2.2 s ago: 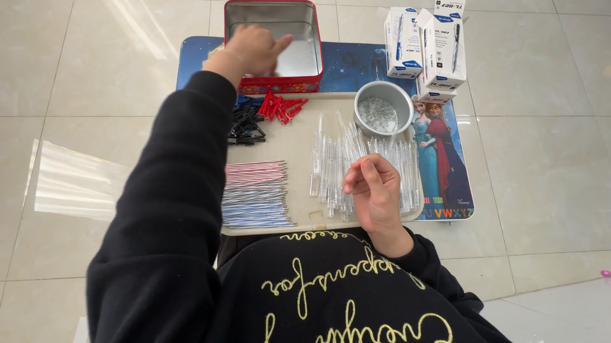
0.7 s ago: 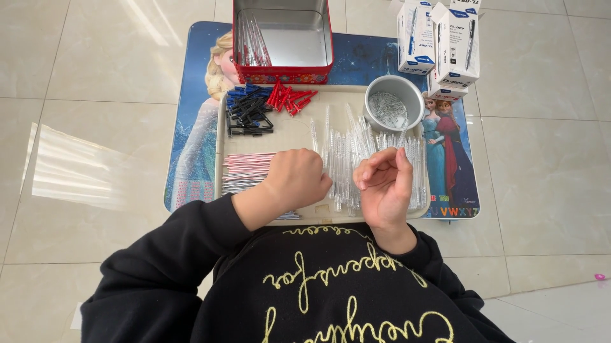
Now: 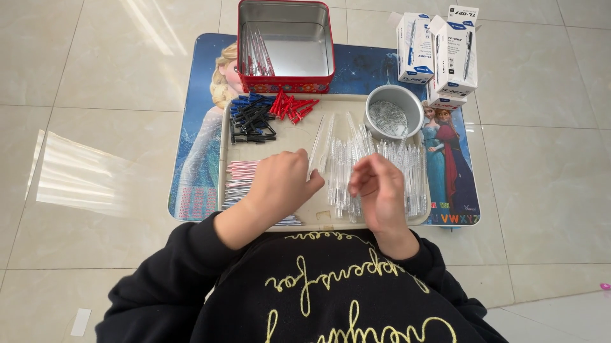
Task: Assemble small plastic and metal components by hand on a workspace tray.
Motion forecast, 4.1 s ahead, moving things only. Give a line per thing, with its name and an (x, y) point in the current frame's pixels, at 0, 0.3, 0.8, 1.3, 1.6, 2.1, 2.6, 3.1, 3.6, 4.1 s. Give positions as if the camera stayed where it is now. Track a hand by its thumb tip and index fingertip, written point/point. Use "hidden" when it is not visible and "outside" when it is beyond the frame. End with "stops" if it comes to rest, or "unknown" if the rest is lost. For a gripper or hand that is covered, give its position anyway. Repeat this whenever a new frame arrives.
clear pen barrel: (316, 149) (353, 175) (365, 163) (365, 165) (368, 166) (367, 164) (367, 166) (376, 162) (377, 172) (378, 170)
red ink refill: hidden hidden hidden (262, 159) (263, 159) (301, 164) (327, 168) hidden hidden hidden
left hand: (311, 172)/(296, 175) (313, 194)/(312, 172) (236, 164)/(238, 156) (233, 158)/(233, 157) (230, 158)/(235, 156) (261, 166)/(266, 168) (294, 167)/(300, 170) (284, 122)/(281, 117) stops
right hand: (376, 157)/(357, 168) (343, 172)/(329, 174) (357, 160)/(348, 161) (358, 161)/(347, 166) (360, 160)/(350, 165) (366, 159)/(356, 163) (362, 160)/(352, 164) (373, 165)/(360, 153) (359, 175)/(349, 161) (361, 172)/(351, 161)

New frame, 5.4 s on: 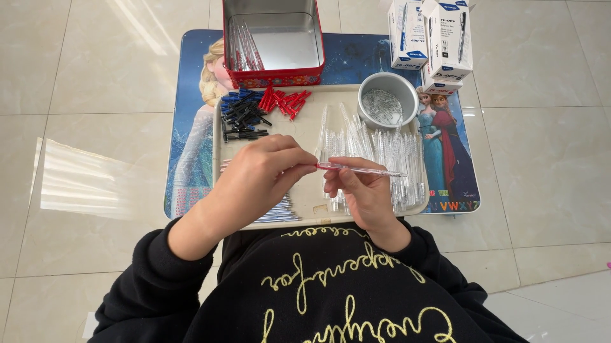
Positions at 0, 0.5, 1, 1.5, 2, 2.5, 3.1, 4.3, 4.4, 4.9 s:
clear pen barrel: (361, 171) (362, 169) (359, 169) (244, 45) hidden hidden hidden hidden hidden hidden
clear pen barrel: hidden hidden hidden hidden hidden hidden (333, 176) (333, 176) (331, 177) (344, 166)
left hand: (310, 162)/(314, 164) (309, 167)/(313, 165) (320, 177)/(326, 170) (242, 52)/(237, 59) (274, 92)/(279, 96) (323, 177)/(318, 171) (330, 210)/(332, 187) (333, 199)/(329, 187) (326, 198)/(325, 187) (302, 186)/(313, 183)
right hand: (341, 171)/(330, 160) (346, 169)/(333, 160) (345, 170)/(328, 163) (366, 165)/(349, 158) (405, 147)/(372, 157) (411, 146)/(379, 159) (407, 146)/(379, 164) (405, 147)/(377, 164) (404, 147)/(378, 165) (333, 169)/(316, 170)

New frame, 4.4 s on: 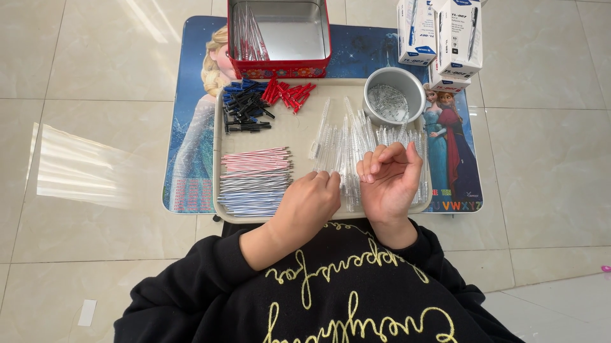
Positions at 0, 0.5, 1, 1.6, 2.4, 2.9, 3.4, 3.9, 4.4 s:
clear pen barrel: (335, 171) (351, 161) (366, 149) (367, 151) (367, 151) (373, 148) (377, 155) (374, 157) (374, 161)
red ink refill: hidden hidden (255, 151) (276, 143) (316, 151) hidden hidden hidden hidden
red plastic pen plunger: hidden hidden hidden hidden hidden (277, 95) (272, 98) (308, 161) (320, 163)
left hand: (329, 193)/(328, 181) (307, 180)/(319, 177) (230, 160)/(232, 152) (242, 148)/(242, 149) (277, 149)/(279, 152) (283, 99)/(282, 92) (279, 96)/(278, 90) (287, 171)/(288, 164) (297, 170)/(299, 164)
right hand: (412, 143)/(384, 161) (338, 164)/(321, 164) (357, 148)/(341, 146) (357, 150)/(341, 145) (359, 152)/(343, 146) (379, 151)/(366, 155) (375, 157)/(355, 151) (371, 158)/(350, 153) (366, 161)/(347, 155)

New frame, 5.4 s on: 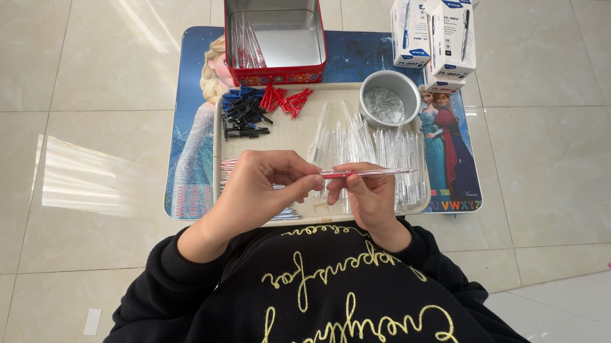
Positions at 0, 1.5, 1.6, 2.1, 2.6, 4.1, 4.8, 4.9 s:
clear pen barrel: (368, 172) (245, 42) (245, 44) hidden hidden hidden hidden hidden
clear pen barrel: hidden hidden hidden hidden hidden (285, 127) (336, 184) (336, 201)
left hand: (318, 183)/(322, 175) (228, 48)/(233, 57) (227, 49)/(231, 59) (333, 199)/(321, 189) (323, 191)/(316, 189) (270, 150)/(262, 142) (295, 166)/(293, 165) (296, 167)/(293, 170)
right hand: (350, 175)/(335, 169) (426, 155)/(400, 153) (424, 155)/(400, 154) (421, 154)/(397, 154) (419, 153)/(395, 154) (335, 164)/(318, 164) (334, 167)/(300, 171) (331, 181)/(297, 203)

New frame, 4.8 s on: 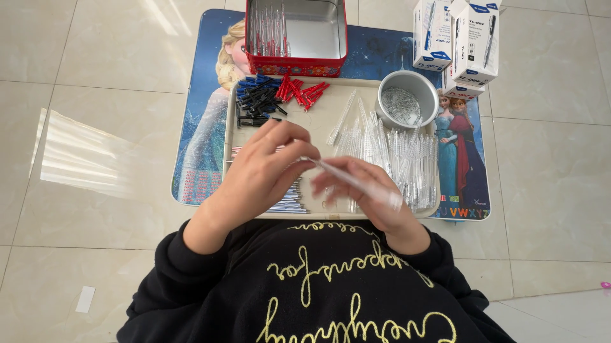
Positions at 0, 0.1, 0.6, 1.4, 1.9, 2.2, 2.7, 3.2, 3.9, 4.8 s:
clear pen barrel: (355, 181) (353, 199) (372, 169) (358, 160) (371, 153) (375, 152) stops
red ink refill: hidden hidden (270, 146) (270, 146) (298, 134) (316, 153) (315, 151) (317, 148) hidden hidden
left hand: (315, 160)/(313, 158) (317, 161)/(313, 164) (245, 142)/(245, 140) (244, 148)/(241, 148) (260, 148)/(269, 145) (268, 152)/(278, 154) (267, 149)/(277, 153) (269, 143)/(279, 149) (309, 173)/(309, 135) (297, 87)/(300, 93)
right hand: (354, 164)/(317, 166) (348, 178)/(311, 198) (375, 149)/(351, 181) (347, 163)/(342, 154) (363, 156)/(361, 147) (369, 156)/(368, 147) (369, 156)/(367, 147) (368, 157)/(368, 149) (383, 158)/(377, 147) (373, 157)/(376, 148)

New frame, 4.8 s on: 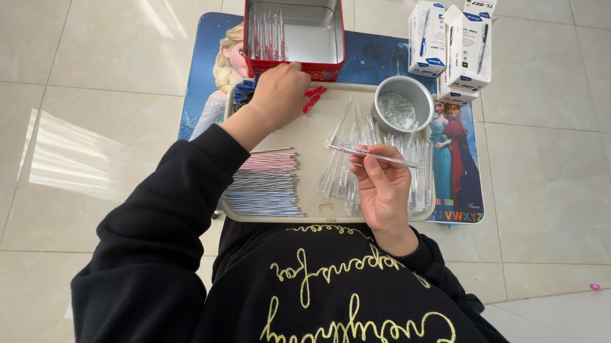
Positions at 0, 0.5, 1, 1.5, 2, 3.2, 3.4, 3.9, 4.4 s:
clear pen barrel: (373, 156) (374, 157) (370, 158) (367, 170) (365, 171) (367, 166) (367, 166) (361, 172) (364, 172)
red plastic pen plunger: hidden (308, 92) (317, 129) (302, 150) (315, 160) (323, 158) (331, 161) (317, 169) (330, 170)
left hand: (292, 90)/(295, 97) (295, 99)/(296, 91) (301, 133)/(312, 124) (287, 152)/(296, 144) (304, 165)/(310, 153) (303, 159)/(314, 158) (310, 162)/(320, 160) (317, 171)/(319, 151) (314, 171)/(319, 167)
right hand: (367, 160)/(369, 150) (367, 159)/(368, 151) (362, 160)/(363, 152) (351, 170)/(355, 165) (348, 172)/(352, 165) (358, 169)/(359, 160) (356, 170)/(359, 161) (347, 175)/(350, 167) (347, 175)/(349, 168)

